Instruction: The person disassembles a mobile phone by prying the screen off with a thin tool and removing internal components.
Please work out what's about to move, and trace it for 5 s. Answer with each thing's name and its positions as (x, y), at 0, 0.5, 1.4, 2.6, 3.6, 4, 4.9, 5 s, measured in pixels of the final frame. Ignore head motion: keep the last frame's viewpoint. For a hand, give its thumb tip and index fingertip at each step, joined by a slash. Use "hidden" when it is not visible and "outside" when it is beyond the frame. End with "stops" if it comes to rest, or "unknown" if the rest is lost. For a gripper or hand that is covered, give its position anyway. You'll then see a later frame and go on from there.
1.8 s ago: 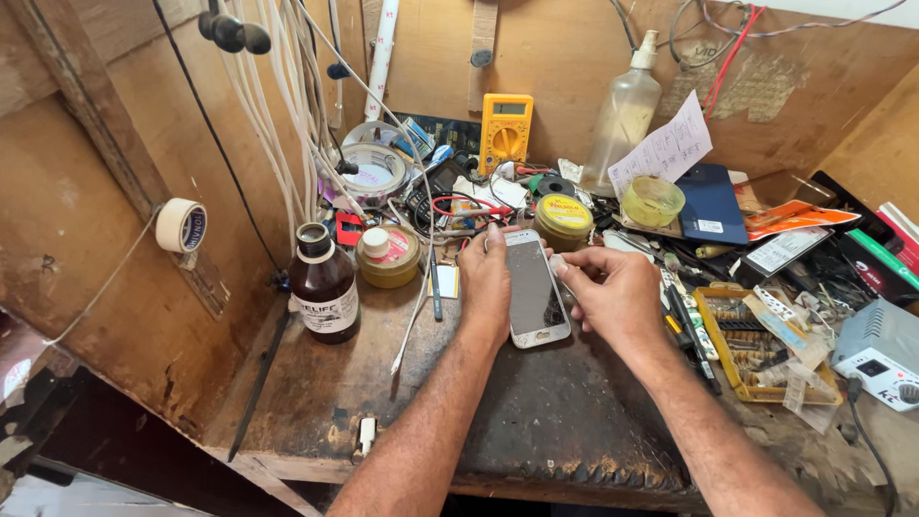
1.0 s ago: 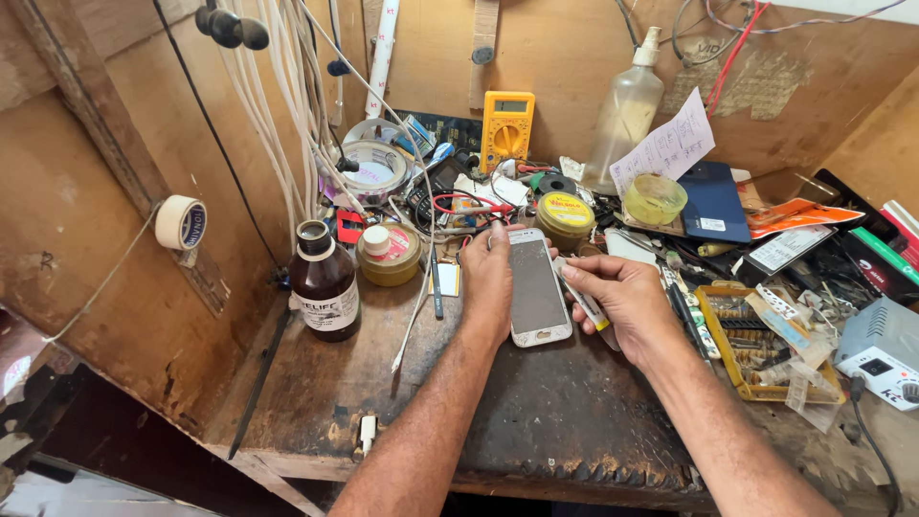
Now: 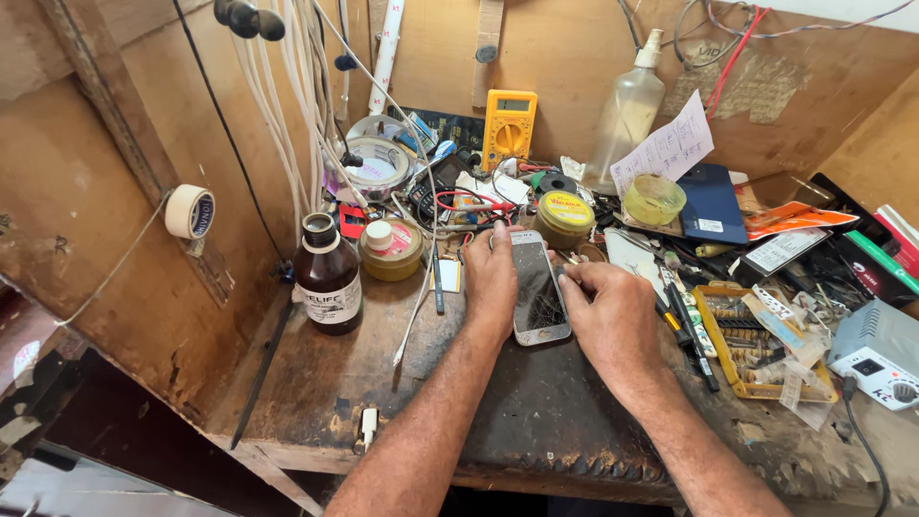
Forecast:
white smartphone with cracked screen: (537, 289) (536, 290) (531, 287) (524, 277) (521, 280) (521, 281) (524, 274) (524, 274)
thin metal pry tool with label: (561, 273) (571, 292) (587, 326) (577, 300) stops
brown bottle with white label: (329, 280) (329, 280) (329, 280) (329, 280) (323, 272) (325, 270) (625, 250) (615, 251)
left hand: (498, 223)/(526, 231) (499, 223)/(527, 231) (496, 221)/(523, 228) (478, 218)/(505, 219) (474, 222)/(500, 220) stops
right hand: (564, 279)/(567, 273) (566, 287)/(569, 275) (567, 291)/(565, 285) (563, 277)/(563, 269) (304, 308)/(346, 243) (296, 312)/(321, 271) (624, 284)/(622, 219) (626, 284)/(613, 220)

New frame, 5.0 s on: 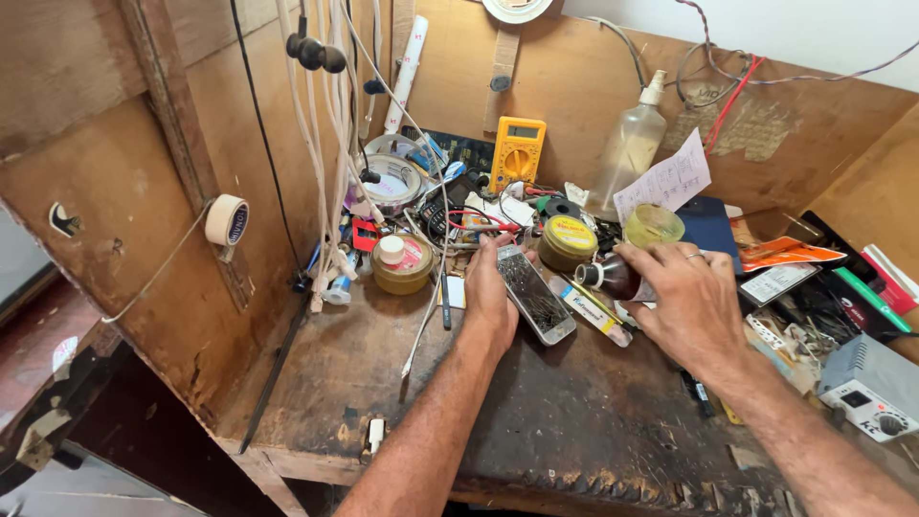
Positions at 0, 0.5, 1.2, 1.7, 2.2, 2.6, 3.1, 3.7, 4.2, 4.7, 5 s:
brown bottle with white label: (622, 277) (601, 278) (597, 273) (599, 271) (598, 271) (598, 271) (600, 267) (575, 233) (339, 329) stops
right hand: (633, 309)/(623, 247) (619, 293)/(600, 251) (619, 274)/(596, 246) (621, 274)/(596, 246) (621, 274)/(596, 247) (618, 275)/(592, 248) (622, 283)/(598, 242) (533, 277)/(560, 226) (306, 373)/(346, 303) (590, 268)/(591, 266) (586, 290)/(588, 293)

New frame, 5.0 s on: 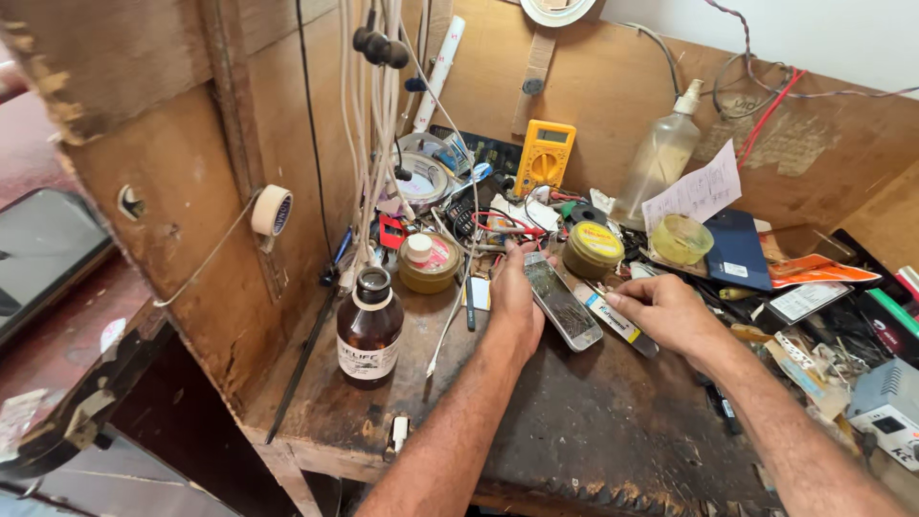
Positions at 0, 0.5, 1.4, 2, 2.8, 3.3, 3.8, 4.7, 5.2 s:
thin metal pry tool with label: (615, 317) (620, 319) (611, 306) (604, 300) (598, 298) (595, 296) (597, 299) (597, 300) (612, 323)
right hand: (612, 299)/(613, 302) (609, 303)/(616, 302) (609, 297)/(612, 294) (607, 294)/(611, 288) (602, 296)/(608, 292) (592, 300)/(595, 291) (594, 305)/(596, 291) (595, 307)/(598, 297) (600, 307)/(598, 305)

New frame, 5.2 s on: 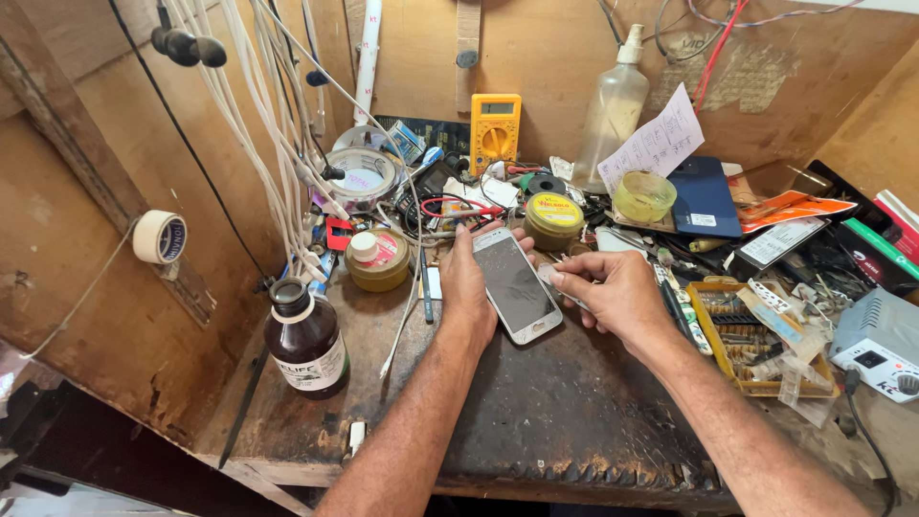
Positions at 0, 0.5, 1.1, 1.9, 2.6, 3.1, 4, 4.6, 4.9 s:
thin metal pry tool with label: (567, 293) (571, 297) (550, 279) (557, 298) (547, 274) (537, 264) (542, 268) (565, 295) (567, 295)
right hand: (555, 279)/(555, 276) (557, 281)/(553, 278) (547, 286)/(549, 270) (559, 307)/(561, 291) (549, 279)/(552, 267) (539, 270)/(541, 254) (542, 268)/(542, 261) (546, 273)/(542, 267) (549, 272)/(543, 265)

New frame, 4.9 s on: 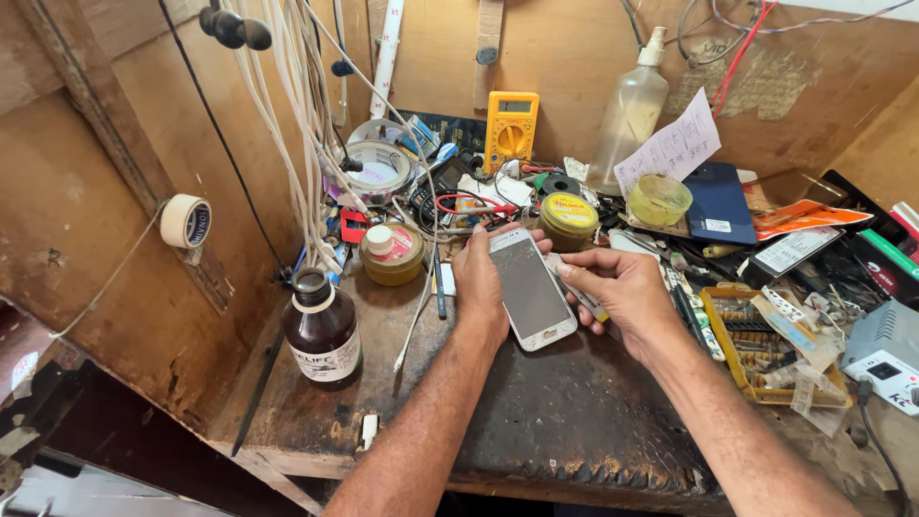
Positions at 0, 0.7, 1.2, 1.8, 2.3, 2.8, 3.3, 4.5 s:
thin metal pry tool with label: (582, 294) (559, 264) (573, 275) (548, 246) (558, 258) (566, 269) (575, 280) (579, 280)
right hand: (564, 270)/(558, 263) (563, 265)/(564, 256) (568, 260)/(567, 258) (551, 249)/(555, 236) (547, 250)/(549, 247) (547, 248)/(549, 238) (557, 254)/(551, 248) (567, 255)/(561, 246)

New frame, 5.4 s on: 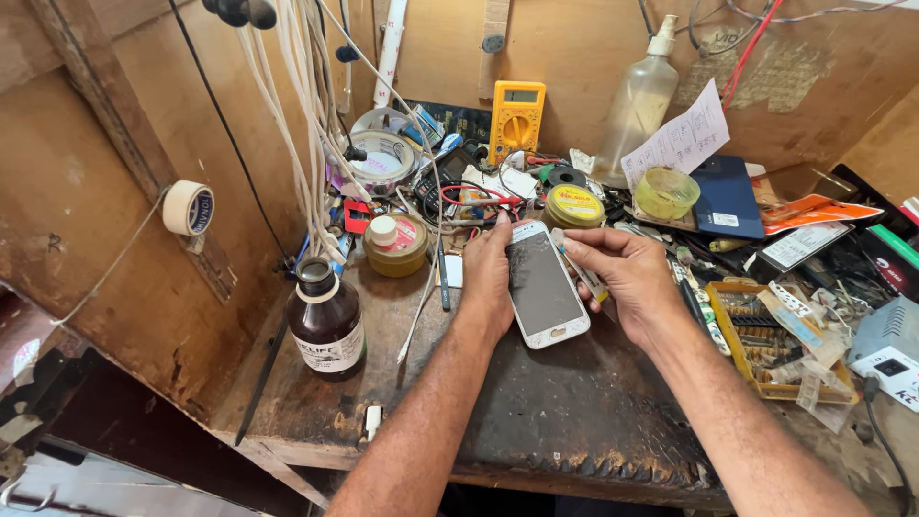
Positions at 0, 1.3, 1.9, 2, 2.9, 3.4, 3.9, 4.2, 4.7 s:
thin metal pry tool with label: (586, 273) (588, 273) (576, 238) (568, 234) (559, 232) (556, 232) (553, 232) (560, 240) (582, 269)
right hand: (572, 247)/(565, 238) (568, 244)/(563, 236) (577, 235)/(579, 228) (572, 234)/(575, 225) (563, 239)/(569, 222) (554, 240)/(556, 232) (560, 238)/(564, 226) stops

